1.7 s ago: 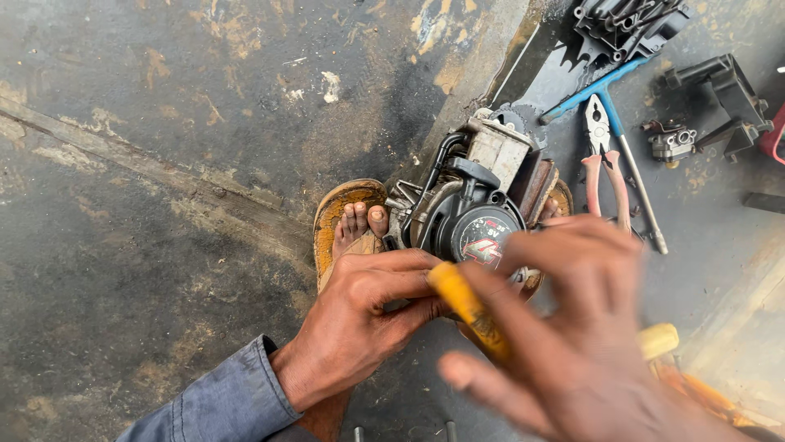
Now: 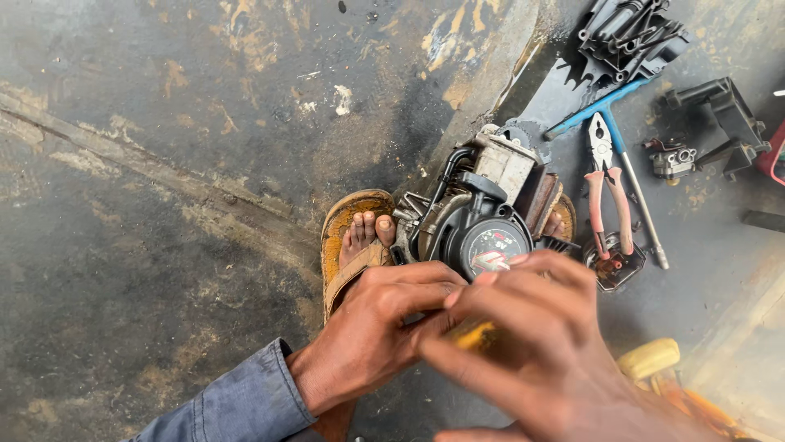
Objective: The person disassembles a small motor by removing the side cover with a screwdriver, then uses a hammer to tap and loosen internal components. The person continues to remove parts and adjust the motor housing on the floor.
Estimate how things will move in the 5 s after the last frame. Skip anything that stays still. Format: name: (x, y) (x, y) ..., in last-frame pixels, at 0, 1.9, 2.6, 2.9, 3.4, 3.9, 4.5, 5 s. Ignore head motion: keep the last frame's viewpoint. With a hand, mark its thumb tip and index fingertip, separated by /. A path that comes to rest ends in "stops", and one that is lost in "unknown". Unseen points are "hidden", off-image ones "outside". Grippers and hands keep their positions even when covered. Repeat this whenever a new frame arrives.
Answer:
yellow T-handle screwdriver: (473, 336) hidden (469, 322) (456, 293) (480, 263) (363, 266) (409, 313) (408, 283)
left hand: (456, 321)/(467, 304) (415, 236)/(415, 226) (448, 311)/(476, 294) (453, 296)/(450, 281) (460, 286)/(463, 274) (475, 306)/(461, 291) (458, 299)/(422, 299) (464, 246)/(417, 284)
right hand: (441, 425)/(449, 338) (447, 271)/(440, 253) (571, 341)/(570, 332) (732, 305)/(624, 297) (550, 277)/(543, 278) (498, 329)/(484, 299) (527, 311)/(537, 308) (519, 316)/(536, 324)

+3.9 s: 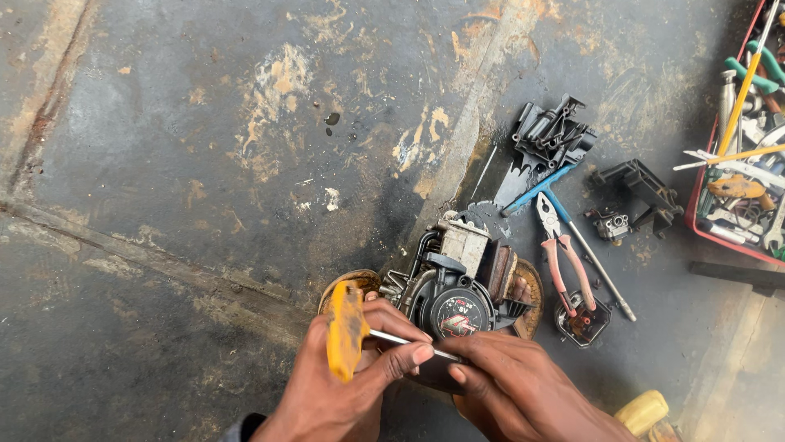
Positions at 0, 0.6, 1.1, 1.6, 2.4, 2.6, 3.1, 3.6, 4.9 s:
yellow T-handle screwdriver: (347, 331) (385, 367) (382, 342) (376, 309) (394, 343) (412, 392) (395, 356) (402, 370) (241, 329)
left hand: (431, 354)/(422, 345) (420, 351)/(393, 353) (418, 308)/(386, 340) (405, 284)/(381, 322) (448, 314)/(406, 349) (455, 323)/(415, 364) (444, 303)/(405, 350) (455, 319)/(415, 362) (285, 314)/(265, 331)
right hand: (459, 377)/(448, 353) (484, 361)/(490, 357) (477, 365)/(491, 371) (484, 371)/(502, 372) (527, 383)/(515, 365) (506, 373)/(512, 360) (497, 385)/(500, 360) (512, 384)/(515, 372) (606, 275)/(609, 270)

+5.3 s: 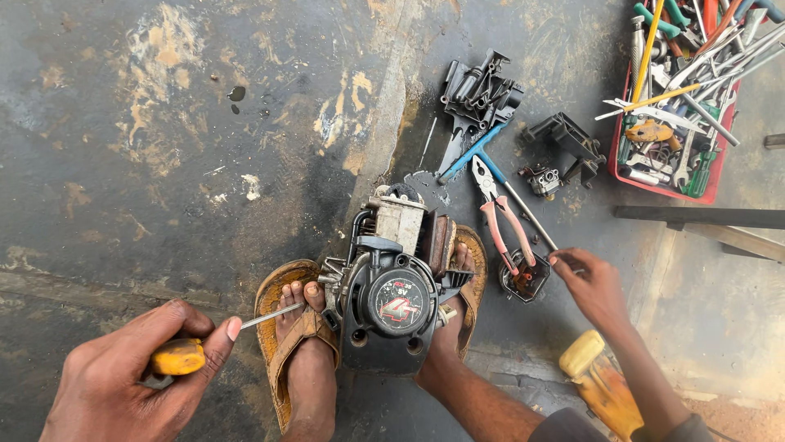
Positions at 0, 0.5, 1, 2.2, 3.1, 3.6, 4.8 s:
yellow T-handle screwdriver: (180, 356) (196, 360) (404, 364) (533, 305) (522, 333) (516, 327) (478, 365)
black recoil starter cover: (392, 309) (392, 309) (392, 309) (398, 315) (189, 269) (187, 271) (183, 276)
small metal engine: (396, 250) (396, 250) (396, 250) (396, 250) (396, 250) (396, 250) (371, 278)
left hand: (222, 349)/(207, 351) (235, 358)/(221, 357) (402, 403)/(414, 328) (401, 406)/(428, 270) (231, 313)/(193, 240) (233, 311)/(189, 245) (392, 374)/(390, 254)
right hand: (550, 254)/(550, 248) (561, 252)/(561, 237) (555, 289)/(549, 246) (515, 317)/(511, 315) (507, 350)/(508, 349) (501, 341)/(502, 338) (455, 298)/(456, 273)

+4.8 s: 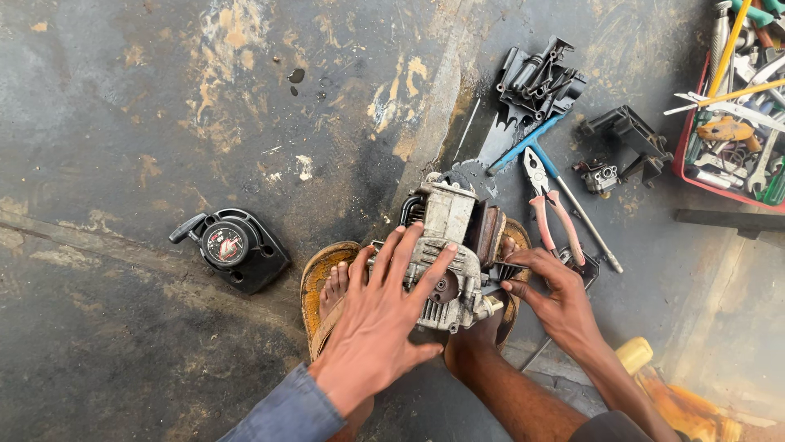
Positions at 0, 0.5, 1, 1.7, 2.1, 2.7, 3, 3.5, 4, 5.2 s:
yellow T-handle screwdriver: (537, 352) (537, 352) (537, 352) (549, 329) (594, 288) (476, 169) (403, 176) (361, 198) (438, 223) (396, 182)
small metal engine: (442, 255) (424, 254) (415, 258) (397, 236) (392, 233) (380, 231) (376, 232) (371, 241) (374, 243) (377, 226)
left hand: (439, 357)/(447, 238) (403, 351)/(407, 244) (397, 343)/(374, 257) (387, 314)/(336, 241) (375, 321)/(312, 231) (422, 288)/(390, 192) (416, 292)/(388, 195) (397, 280)/(368, 200) (397, 282)/(371, 202) (403, 229)/(412, 212)
right hand: (503, 289)/(506, 265) (479, 299)/(477, 277) (425, 310)/(413, 277) (541, 331)/(554, 312) (575, 290)/(584, 267) (457, 179)/(458, 146) (413, 193)/(398, 154) (389, 208)/(373, 184) (393, 238)/(433, 238) (390, 198)/(403, 181)

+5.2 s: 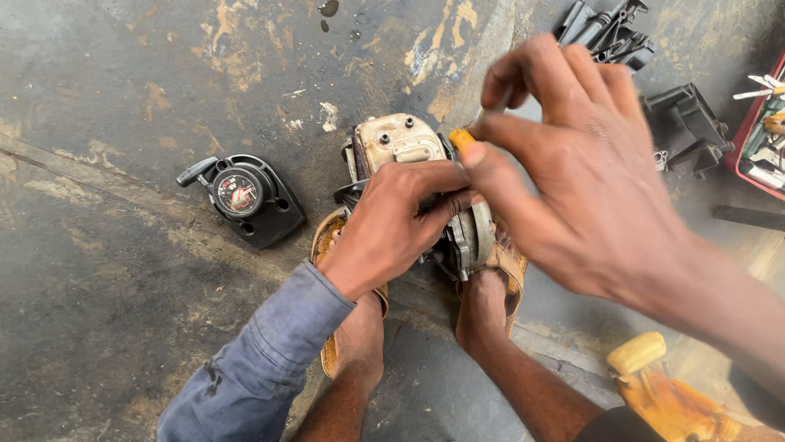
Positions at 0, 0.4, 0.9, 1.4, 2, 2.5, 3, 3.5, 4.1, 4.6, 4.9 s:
yellow T-handle screwdriver: (464, 142) (458, 177) (449, 183) (472, 169) (487, 159) (501, 149) (467, 172) (448, 185) (479, 154) (491, 178) (476, 155)
left hand: (456, 199)/(467, 181) (456, 204)/(466, 183) (468, 197)/(468, 182) (459, 198)/(474, 177) (448, 205)/(451, 186) (472, 188)/(474, 164) (455, 194)/(461, 171) (465, 201)/(459, 189) (458, 184)/(461, 170) (453, 199)/(479, 176) (473, 187)/(466, 173)
right hand: (469, 160)/(478, 141) (459, 203)/(470, 168) (506, 205)/(467, 172) (485, 171)/(513, 137) (400, 205)/(444, 172) (470, 203)/(509, 187) (498, 160)/(452, 127) (423, 213)/(452, 175) (454, 182)/(522, 170) (496, 159)/(472, 183) (596, 101)/(580, 89)

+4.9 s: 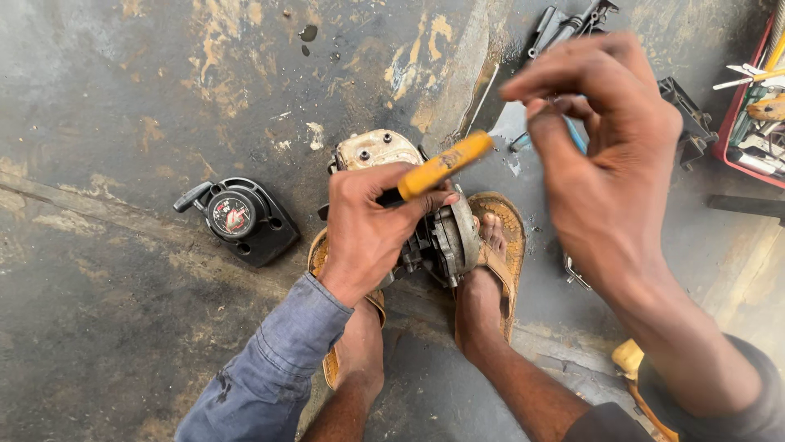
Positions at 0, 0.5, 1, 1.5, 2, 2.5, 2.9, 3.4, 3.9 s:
yellow T-handle screwdriver: (444, 166) (439, 167) (435, 177) (425, 160) (413, 165) (417, 163) (526, 173) (390, 178) (343, 171)
small metal engine: (400, 209) (400, 209) (400, 209) (400, 209) (400, 209) (400, 209) (400, 209) (388, 209) (378, 208)
left hand: (444, 197)/(436, 183) (449, 198)/(450, 179) (449, 199)/(451, 178) (458, 196)/(451, 176) (456, 195)/(451, 167) (438, 202)/(454, 173) (470, 237)/(453, 172) (405, 266)/(329, 194) (395, 261)/(321, 207)
right hand: (542, 110)/(523, 100) (507, 181)/(505, 156) (458, 229)/(463, 204) (446, 216)/(462, 203) (453, 204)/(467, 194) (567, 159)/(572, 146) (492, 192)/(494, 143) (393, 202)/(386, 159) (358, 210)/(362, 163)

